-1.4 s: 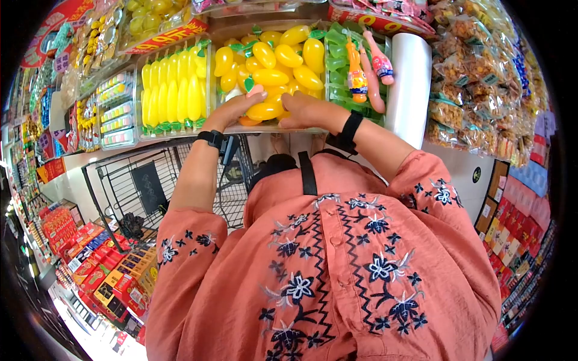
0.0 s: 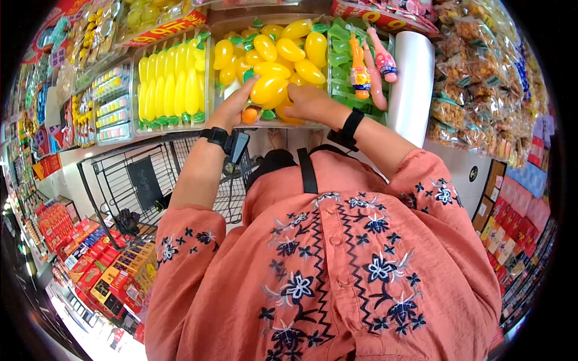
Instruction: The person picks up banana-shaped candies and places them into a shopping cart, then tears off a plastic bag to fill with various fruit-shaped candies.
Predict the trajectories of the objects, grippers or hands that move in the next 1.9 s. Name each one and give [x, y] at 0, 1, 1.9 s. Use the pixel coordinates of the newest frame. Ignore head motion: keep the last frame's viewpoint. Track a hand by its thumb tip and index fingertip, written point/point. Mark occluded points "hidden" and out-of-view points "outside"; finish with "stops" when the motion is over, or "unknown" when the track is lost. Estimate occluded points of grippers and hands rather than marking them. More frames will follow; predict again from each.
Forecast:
left hand: [258, 77]/[268, 83] [256, 74]/[263, 81] [248, 78]/[253, 79]
right hand: [288, 109]/[292, 95] [276, 109]/[283, 94] [270, 94]/[271, 89]

